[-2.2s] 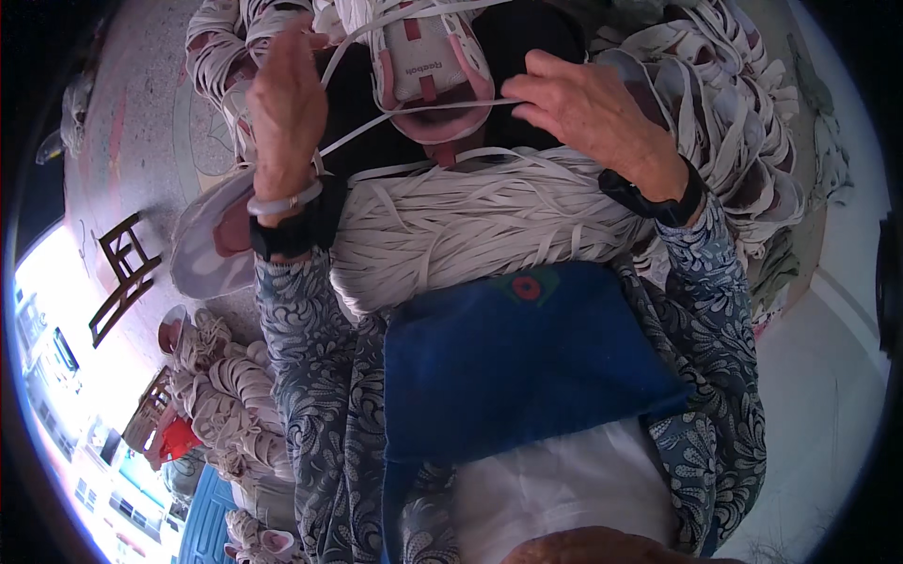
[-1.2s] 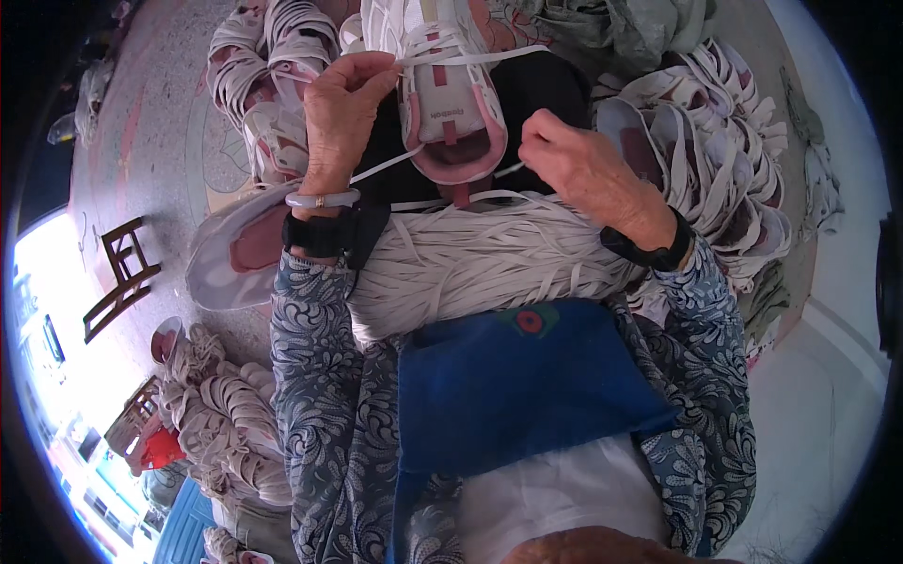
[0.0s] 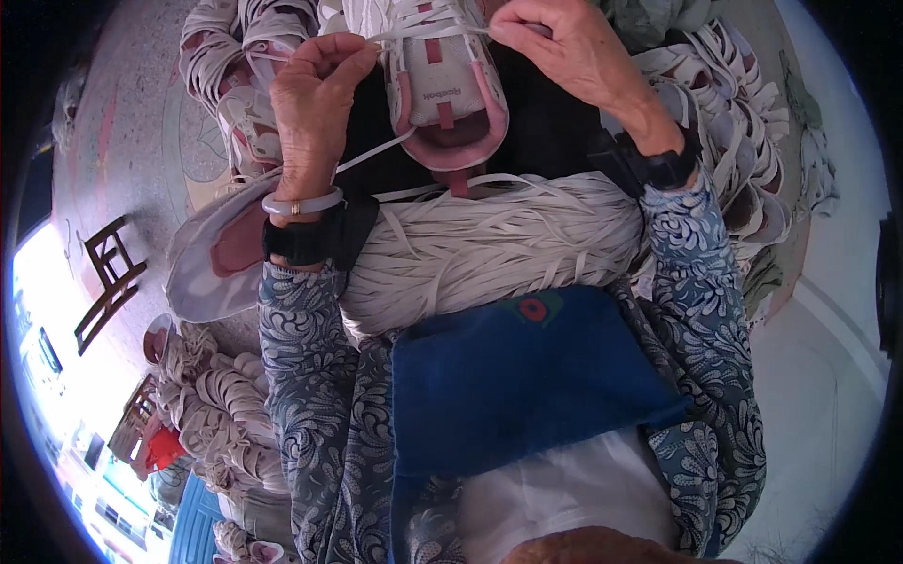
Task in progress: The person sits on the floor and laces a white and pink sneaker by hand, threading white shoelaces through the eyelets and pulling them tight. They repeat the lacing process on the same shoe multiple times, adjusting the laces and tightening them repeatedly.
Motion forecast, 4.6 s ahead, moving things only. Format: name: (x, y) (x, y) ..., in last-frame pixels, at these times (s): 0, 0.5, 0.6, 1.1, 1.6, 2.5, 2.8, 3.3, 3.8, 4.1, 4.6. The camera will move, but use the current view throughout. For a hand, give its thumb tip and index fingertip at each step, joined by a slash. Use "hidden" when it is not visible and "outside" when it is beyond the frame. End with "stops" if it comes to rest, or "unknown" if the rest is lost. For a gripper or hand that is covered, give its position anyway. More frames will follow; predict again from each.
white and pink sneaker: (439, 70) (439, 70) (439, 70) (439, 70) (439, 70) (446, 71) (445, 61) (439, 42) (459, 31) stops
white shoelace: (432, 31) (434, 29) (435, 31) (436, 32) (444, 37) (437, 33) (438, 21) (431, 5) (419, 35) (461, 123) (518, 88)
left hand: (369, 49)/(363, 43) (373, 62)/(366, 53) (375, 62)/(367, 52) (375, 45)/(367, 38) (388, 52)/(380, 43) (404, 73)/(391, 46) (389, 61)/(395, 39) (411, 42)/(414, 31) (494, 182)/(484, 160) (459, 64)/(498, 81) (603, 364)/(615, 351)
right hand: (496, 27)/(505, 29) (492, 22)/(512, 25) (496, 24)/(518, 28) (497, 24)/(531, 25) (502, 20)/(523, 30) (489, 44)/(512, 30) (488, 39)/(494, 22) (473, 32)/(471, 20) (460, 100)/(456, 110) (463, 387)/(463, 364) (506, 105)/(459, 138)

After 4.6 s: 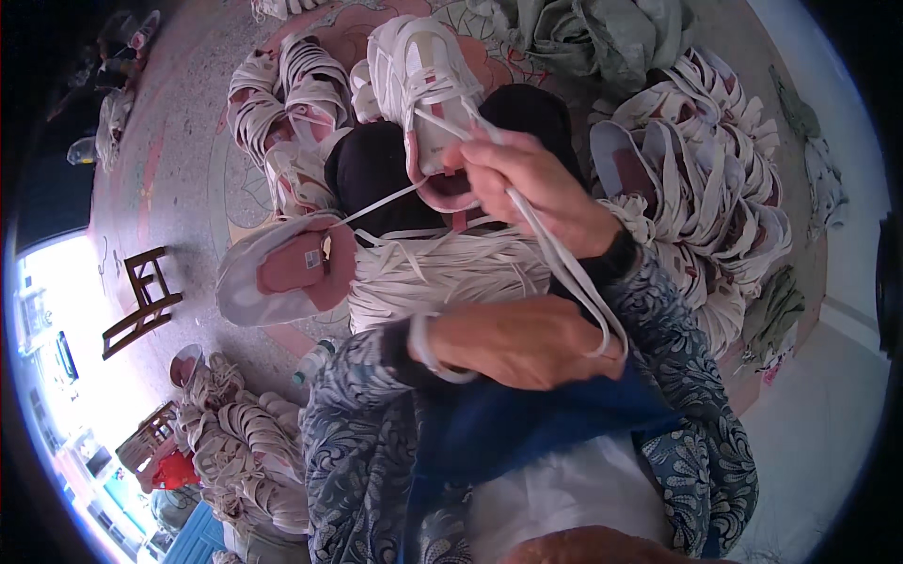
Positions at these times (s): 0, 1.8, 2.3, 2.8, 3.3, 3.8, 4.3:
white shoelace: (487, 138) (446, 131) (454, 119) (436, 129) (436, 143) (440, 107) (441, 106)
left hand: (589, 372)/(602, 363) (416, 116)/(411, 109) (411, 108)/(415, 122) (428, 157)/(437, 171) (428, 193)/(451, 222) (125, 288)/(125, 274) (116, 334)/(112, 307)
right hand: (478, 152)/(450, 182) (451, 158)/(450, 176) (488, 125)/(475, 144) (416, 239)/(415, 232) (454, 133)/(424, 136) (566, 78)/(552, 76) (554, 59)/(557, 64)

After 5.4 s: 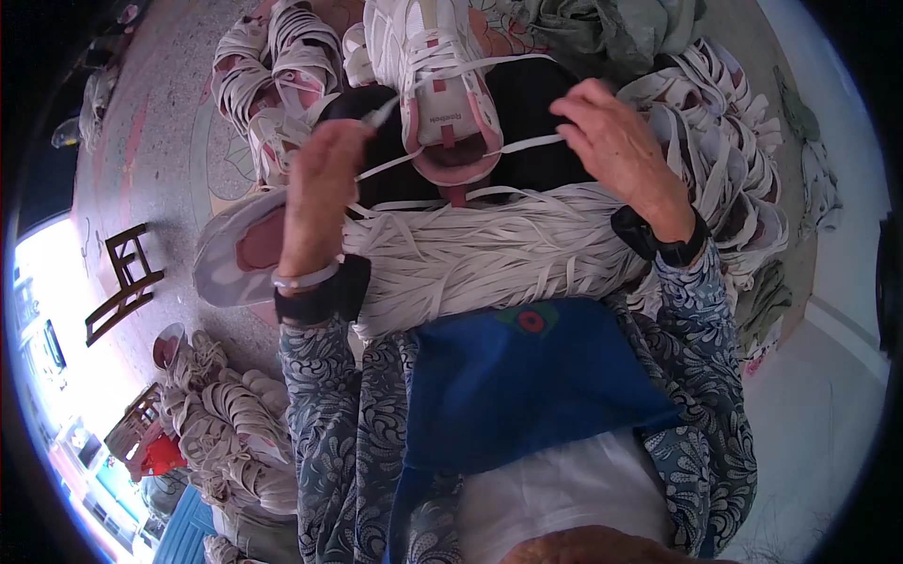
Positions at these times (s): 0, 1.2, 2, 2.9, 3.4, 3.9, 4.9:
left hand: (345, 127)/(361, 127) (396, 85)/(400, 92) (396, 76)/(395, 83) (410, 84)/(417, 72) (441, 130)/(436, 116) (426, 111)/(428, 92) (434, 118)/(429, 112)
right hand: (564, 127)/(567, 121) (493, 76)/(493, 66) (480, 72)/(485, 66) (490, 91)/(482, 77) (458, 132)/(456, 123) (475, 208)/(473, 200) (463, 104)/(457, 91)

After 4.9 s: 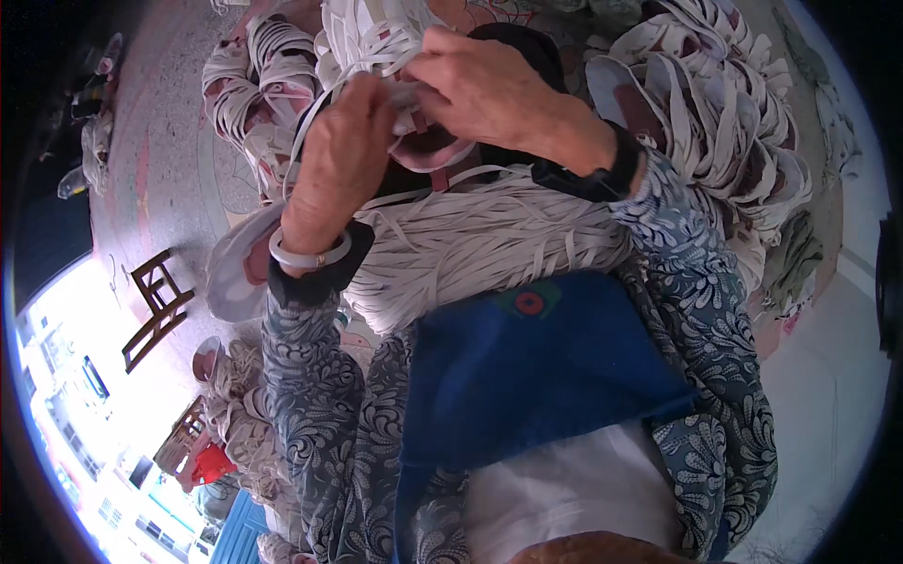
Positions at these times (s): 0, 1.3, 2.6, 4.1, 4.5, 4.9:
white and pink sneaker: (402, 70) (404, 71) (402, 73) (400, 72) (383, 71) (385, 67)
white shoelace: (392, 62) (397, 49) (407, 70) (397, 55) (383, 49) (385, 42)
left hand: (399, 111)/(392, 107) (393, 82)/(390, 73) (544, 168)/(560, 155) (394, 77)/(386, 71) (392, 100)/(388, 94) (400, 96)/(387, 91)
right hand: (426, 91)/(417, 79) (428, 76)/(429, 67) (508, 31)/(475, 38) (424, 63)/(424, 62) (422, 68)/(420, 64) (418, 73)/(419, 68)

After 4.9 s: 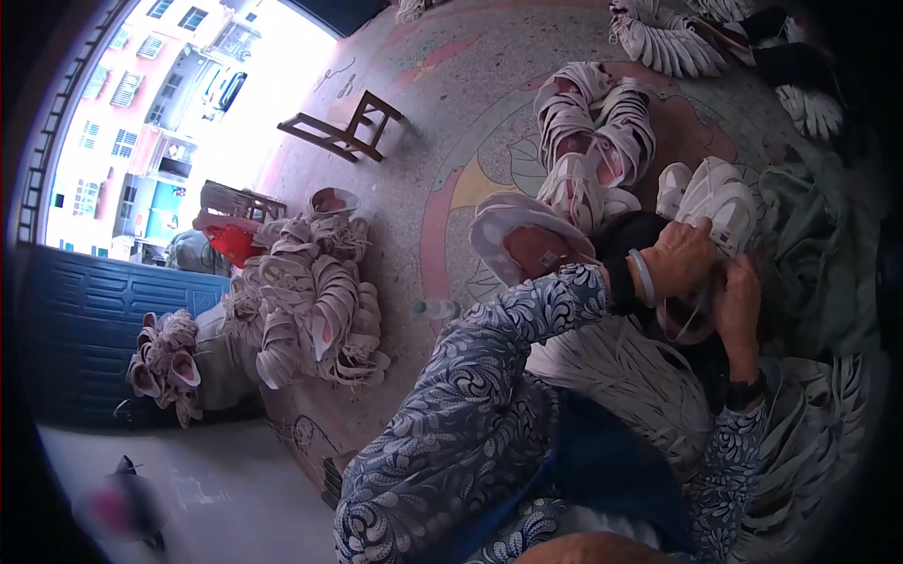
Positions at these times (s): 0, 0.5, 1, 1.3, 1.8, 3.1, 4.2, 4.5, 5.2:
white and pink sneaker: (713, 247) (715, 249) (716, 249) (722, 259) (728, 271) (716, 263) stops
white shoelace: (724, 233) (718, 231) (720, 230) (726, 237) (727, 287) (717, 245) (724, 246) (721, 250) (718, 257)
left hand: (697, 268)/(694, 255) (683, 248)/(683, 241) (689, 249)/(693, 239) (705, 256)/(707, 251) (642, 157)/(645, 163) (692, 246)/(686, 233) (711, 248)/(706, 233) (706, 245)/(694, 239) (709, 255)/(709, 245)
right hand: (718, 270)/(719, 267) (714, 267)/(714, 260) (706, 263)/(718, 252) (721, 266)/(734, 253) (649, 313)/(649, 298) (721, 265)/(726, 263) (730, 270)/(741, 264) (731, 267)/(739, 272) (731, 265)/(731, 270)

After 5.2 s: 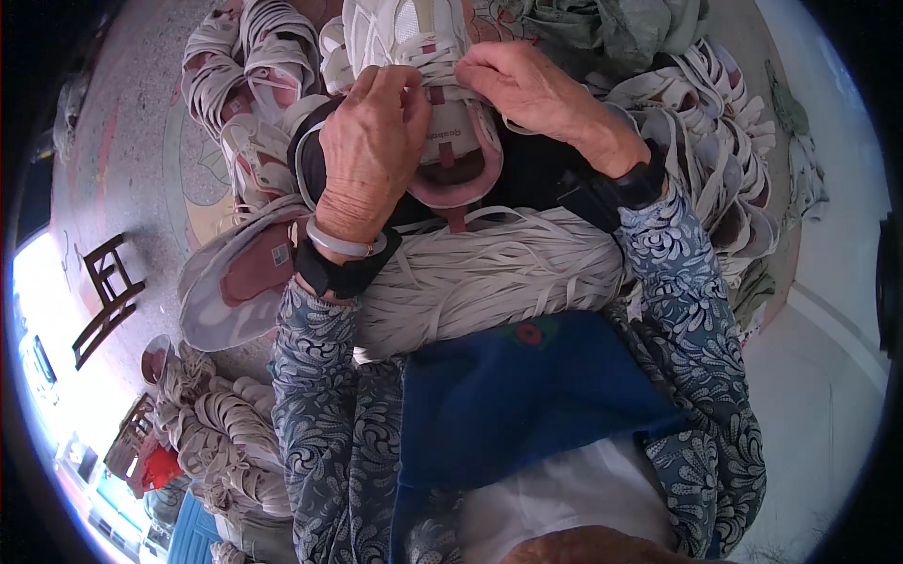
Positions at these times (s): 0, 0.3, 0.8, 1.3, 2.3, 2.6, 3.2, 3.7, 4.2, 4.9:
white and pink sneaker: (440, 96) (438, 103) (438, 103) (438, 103) (432, 87) (426, 81) (423, 78) (441, 97) stops
white shoelace: (436, 82) (435, 96) (437, 98) (435, 99) (416, 85) (415, 82) (419, 87) (442, 103) (435, 89) (435, 85)
left hand: (422, 92)/(412, 80) (399, 90)/(399, 98) (394, 98)/(384, 108) (363, 102)/(350, 102) (418, 157)/(435, 163) (443, 153)/(449, 161) (438, 129)/(455, 139) (410, 177)/(431, 182) (419, 113)/(414, 105) (393, 94)/(398, 77)
right hand: (462, 76)/(468, 78) (476, 73)/(483, 73) (485, 112)/(497, 115) (518, 100)/(518, 94) (447, 111)/(435, 95) (446, 108)/(437, 86) (430, 101)/(434, 91) (475, 120)/(468, 108) (468, 82)/(461, 69) (460, 99)/(463, 84)

